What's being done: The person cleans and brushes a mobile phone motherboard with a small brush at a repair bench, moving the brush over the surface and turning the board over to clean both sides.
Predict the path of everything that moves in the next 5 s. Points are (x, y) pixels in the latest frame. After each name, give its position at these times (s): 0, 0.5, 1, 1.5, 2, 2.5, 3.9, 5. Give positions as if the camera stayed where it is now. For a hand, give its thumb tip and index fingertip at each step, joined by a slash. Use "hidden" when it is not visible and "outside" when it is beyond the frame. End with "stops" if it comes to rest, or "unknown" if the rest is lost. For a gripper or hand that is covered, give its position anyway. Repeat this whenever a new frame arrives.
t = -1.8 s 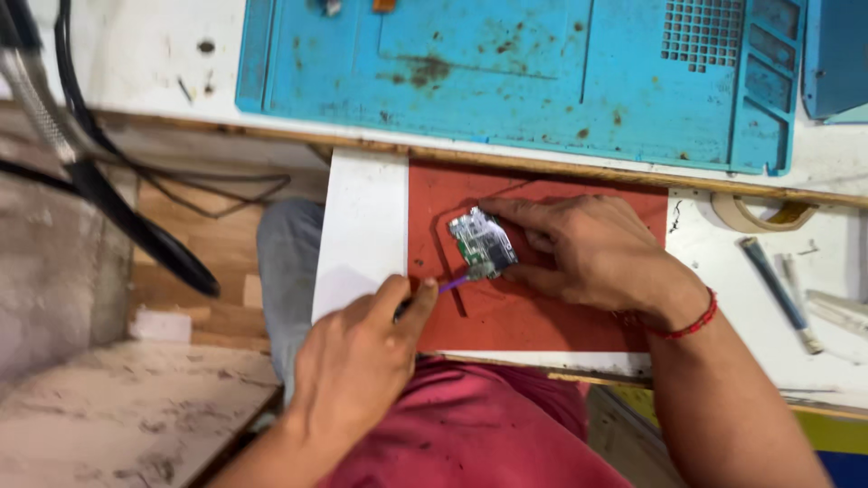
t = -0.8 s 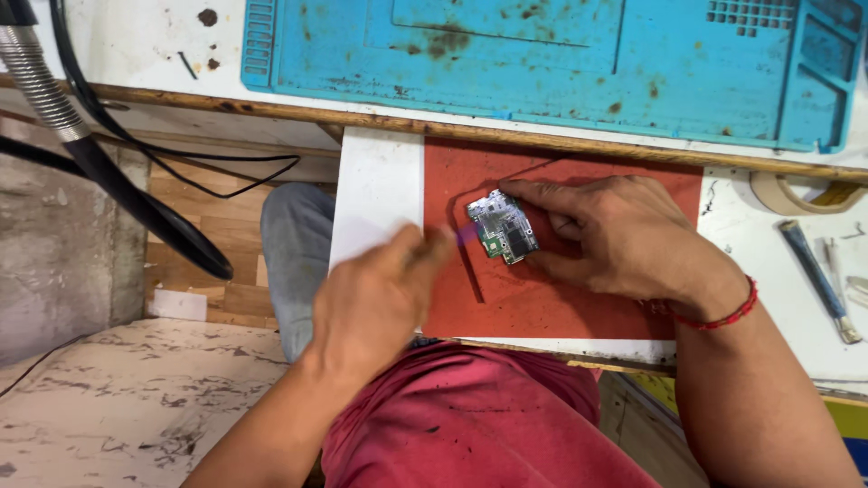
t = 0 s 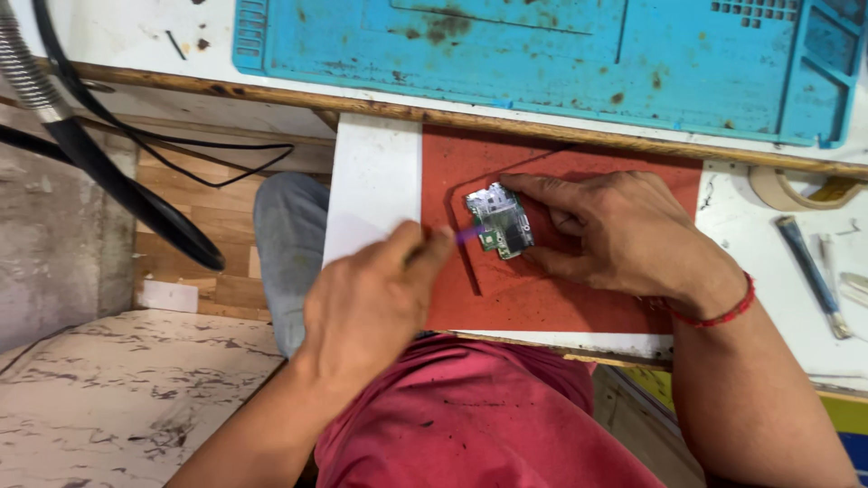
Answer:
purple toothbrush: (458, 237) (430, 214) (438, 212) (440, 210) (449, 237) (526, 252) (543, 269) (516, 266)
left hand: (424, 268)/(450, 239) (404, 255)/(430, 230) (422, 254)/(433, 237) (400, 244)/(423, 209) (404, 259)/(432, 226) (503, 288)/(518, 249) (515, 271)/(495, 162) (497, 262)/(480, 208)
right hand: (529, 263)/(504, 171) (534, 266)/(504, 183) (525, 268)/(500, 176) (527, 270)/(499, 180) (527, 265)/(501, 177) (523, 294)/(507, 264) (592, 321)/(544, 255) (569, 339)/(527, 269)

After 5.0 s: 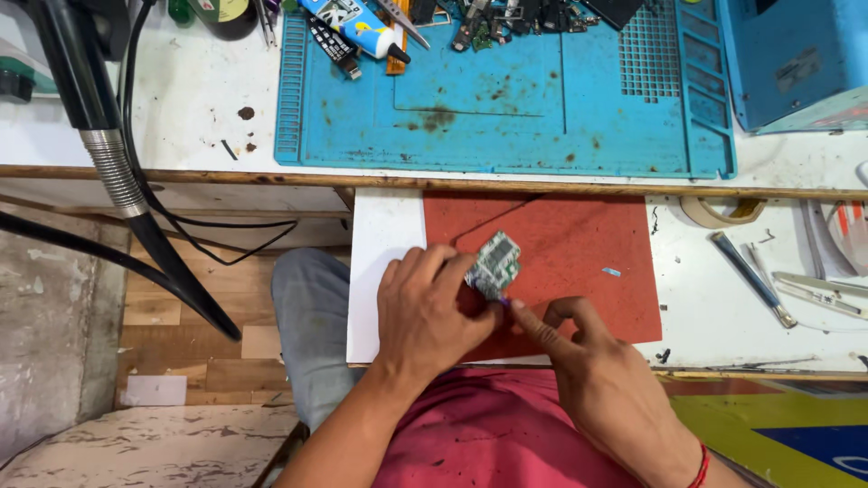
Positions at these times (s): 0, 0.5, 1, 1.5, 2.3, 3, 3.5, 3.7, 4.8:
small phone motherboard: (494, 264) (493, 269) (495, 268) (496, 266) (493, 275) (487, 281) (485, 278) (486, 280) (492, 266)
purple toothbrush: (510, 305) (526, 275) (529, 285) (528, 279) (550, 267) (549, 269) (531, 258) (498, 276) (529, 302)
right hand: (563, 360)/(519, 306) (577, 334)/(537, 278) (581, 333)/(533, 275) (577, 324)/(537, 276) (595, 310)/(564, 265) (587, 286)/(545, 264) (608, 264)/(528, 250) (577, 275)/(517, 260) (574, 342)/(530, 295)

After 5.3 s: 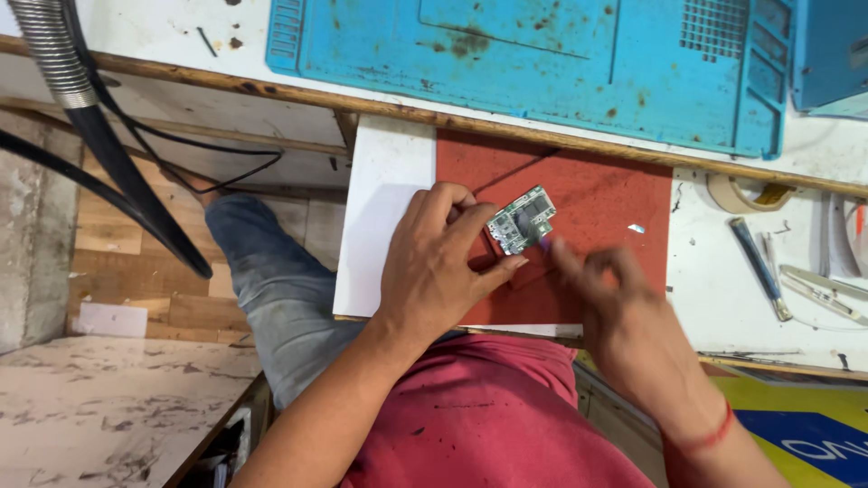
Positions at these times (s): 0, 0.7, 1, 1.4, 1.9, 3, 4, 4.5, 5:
purple toothbrush: (548, 245) (560, 215) (564, 213) (553, 228) (555, 234) (558, 211) (547, 218) stops
right hand: (597, 293)/(559, 236) (589, 282)/(566, 219) (597, 276)/(571, 220) (583, 284)/(556, 232) (601, 288)/(567, 226) (589, 276)/(556, 216) (578, 281)/(545, 225) (577, 268)/(549, 218) (590, 269)/(559, 213)

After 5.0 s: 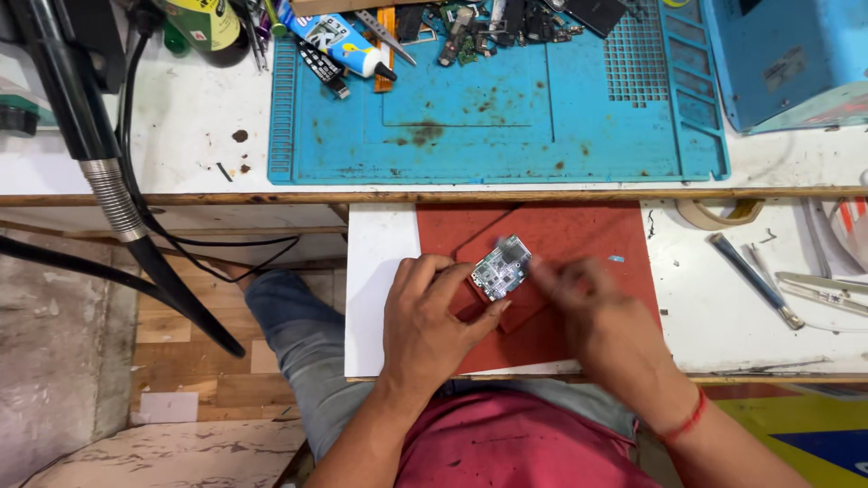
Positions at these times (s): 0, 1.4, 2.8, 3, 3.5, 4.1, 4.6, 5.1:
purple toothbrush: (532, 263) (518, 273) (535, 253) (535, 258) (526, 250) (506, 286) (538, 288) (514, 285)
right hand: (578, 307)/(538, 262) (560, 310)/(527, 262) (577, 293)/(540, 254) (582, 296)/(539, 254) (573, 297)/(535, 246) (557, 322)/(510, 288) (583, 338)/(542, 287) (574, 330)/(517, 282)

